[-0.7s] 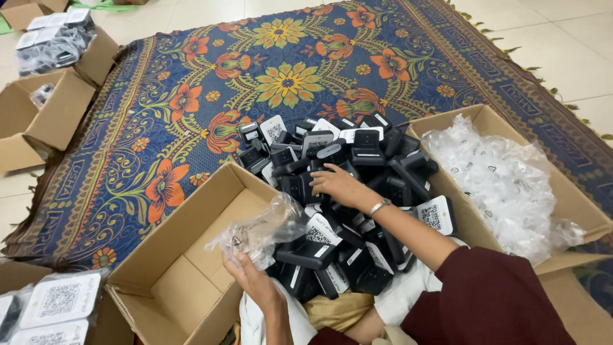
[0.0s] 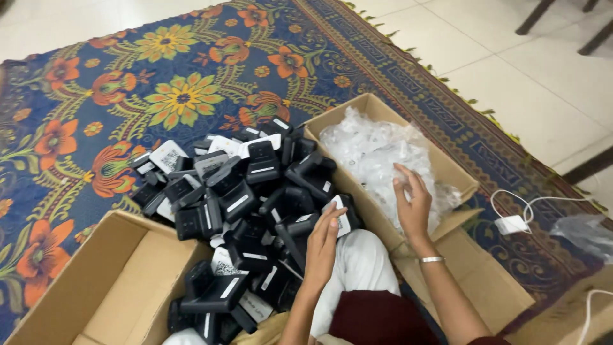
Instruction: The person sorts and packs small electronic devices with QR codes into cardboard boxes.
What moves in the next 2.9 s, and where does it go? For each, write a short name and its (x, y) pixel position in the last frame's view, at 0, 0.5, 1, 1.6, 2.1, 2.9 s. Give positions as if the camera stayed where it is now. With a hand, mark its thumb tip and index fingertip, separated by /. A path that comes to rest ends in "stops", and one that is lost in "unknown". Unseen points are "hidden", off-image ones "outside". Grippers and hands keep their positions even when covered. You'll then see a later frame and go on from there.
empty cardboard box: (113, 286) (113, 286) (113, 286) (113, 286) (102, 323) (101, 315)
left hand: (334, 220)/(345, 211) (374, 218)/(380, 210) (359, 220)/(365, 212) (264, 229)/(262, 213) (156, 313)/(136, 304) (147, 333)/(140, 319)
right hand: (392, 184)/(392, 170) (373, 214)/(369, 205) (376, 219)/(369, 204) (319, 209)/(309, 203) (159, 299)/(148, 299) (187, 307)/(157, 276)

